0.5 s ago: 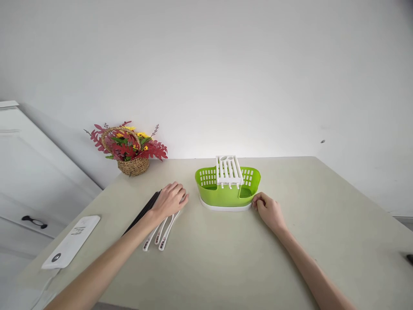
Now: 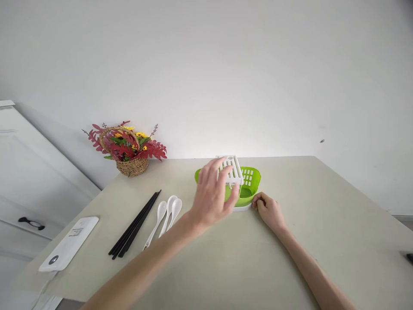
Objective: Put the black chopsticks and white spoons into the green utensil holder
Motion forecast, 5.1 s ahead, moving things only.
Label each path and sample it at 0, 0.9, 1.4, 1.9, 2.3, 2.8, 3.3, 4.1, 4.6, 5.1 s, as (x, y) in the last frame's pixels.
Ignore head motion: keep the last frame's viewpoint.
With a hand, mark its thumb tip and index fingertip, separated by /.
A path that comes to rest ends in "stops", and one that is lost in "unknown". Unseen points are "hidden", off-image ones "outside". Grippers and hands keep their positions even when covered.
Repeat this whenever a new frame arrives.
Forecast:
green utensil holder: (232, 185) (182, 169) (178, 169) stops
left hand: (234, 185)/(235, 169) (181, 164)/(182, 153) (179, 168)/(179, 154) (235, 223)/(239, 202) (234, 227)/(238, 206) unknown

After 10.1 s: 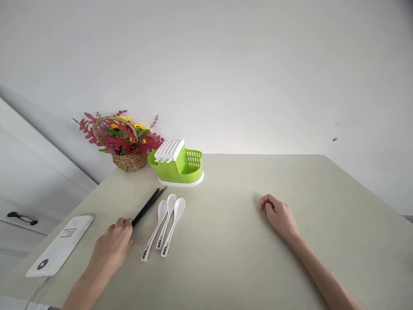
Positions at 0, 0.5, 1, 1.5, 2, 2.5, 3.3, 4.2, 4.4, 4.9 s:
bunch of black chopsticks: (135, 222) (135, 222) (136, 222) (136, 224) (172, 225) (224, 231) (236, 236) (233, 236) stops
left hand: (123, 236)/(130, 228) (125, 230)/(129, 228) (125, 232)/(131, 229) (132, 234)/(135, 229) (168, 235)/(169, 234) (214, 240)/(216, 243) (226, 243)/(224, 246) (224, 242)/(221, 247) (224, 243)/(220, 245) (226, 245)/(218, 244)

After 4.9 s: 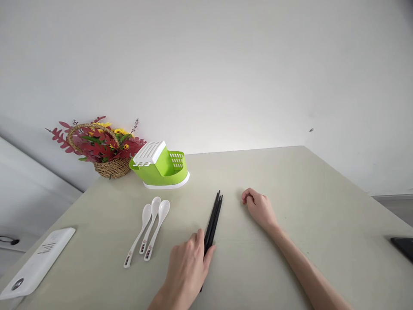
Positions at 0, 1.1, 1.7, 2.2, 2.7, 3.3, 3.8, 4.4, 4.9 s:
bunch of white spoons: (149, 227) (152, 222) (153, 221) (198, 220) (236, 224) (242, 226) (242, 231) (240, 237) (240, 237)
left hand: (209, 244)/(203, 244) (154, 232)/(142, 230) (151, 232)/(150, 228) (192, 234)/(194, 227) (229, 236)/(234, 230) (234, 238)/(238, 227) (236, 245)/(239, 230) (243, 249)/(233, 220) (161, 163)/(141, 143)
right hand: (250, 200)/(244, 201) (250, 201)/(244, 202) (250, 200)/(244, 202) (250, 200)/(244, 201) (255, 196)/(251, 196) (254, 196)/(250, 196) (254, 197)/(249, 198) (255, 197)/(251, 197) (255, 196)/(252, 196)

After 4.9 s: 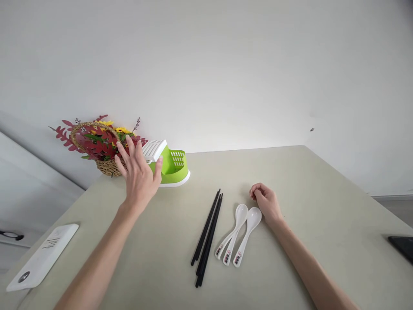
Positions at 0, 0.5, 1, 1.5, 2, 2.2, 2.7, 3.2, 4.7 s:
green utensil holder: (165, 165) (165, 165) (192, 163) (227, 165) (243, 167) stops
left hand: (162, 161)/(143, 141) (162, 159)/(158, 151) (194, 159)/(193, 147) (236, 162)/(236, 148) (257, 168)/(255, 150) (256, 172)/(255, 150) (228, 193)/(232, 184) (205, 198)/(206, 201) (207, 200)/(209, 204)

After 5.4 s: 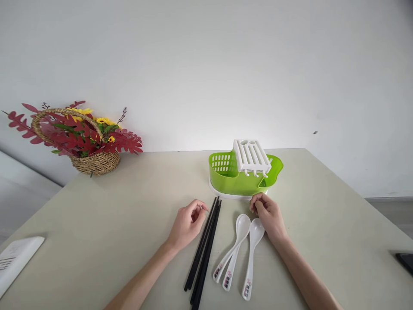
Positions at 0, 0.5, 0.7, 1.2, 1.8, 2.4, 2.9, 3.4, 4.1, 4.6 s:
pair of black chopsticks: (201, 245) (201, 245) (201, 245) (201, 245) (201, 245) (200, 250) (200, 252) (198, 252) (191, 244) (192, 245)
left hand: (206, 211)/(207, 214) (205, 211)/(207, 214) (206, 212)/(208, 215) (207, 214)/(209, 217) (209, 218)/(211, 215) (210, 222)/(213, 219) (209, 223)/(213, 220) (206, 225)/(212, 221) (199, 220)/(204, 215) (200, 223)/(205, 215)

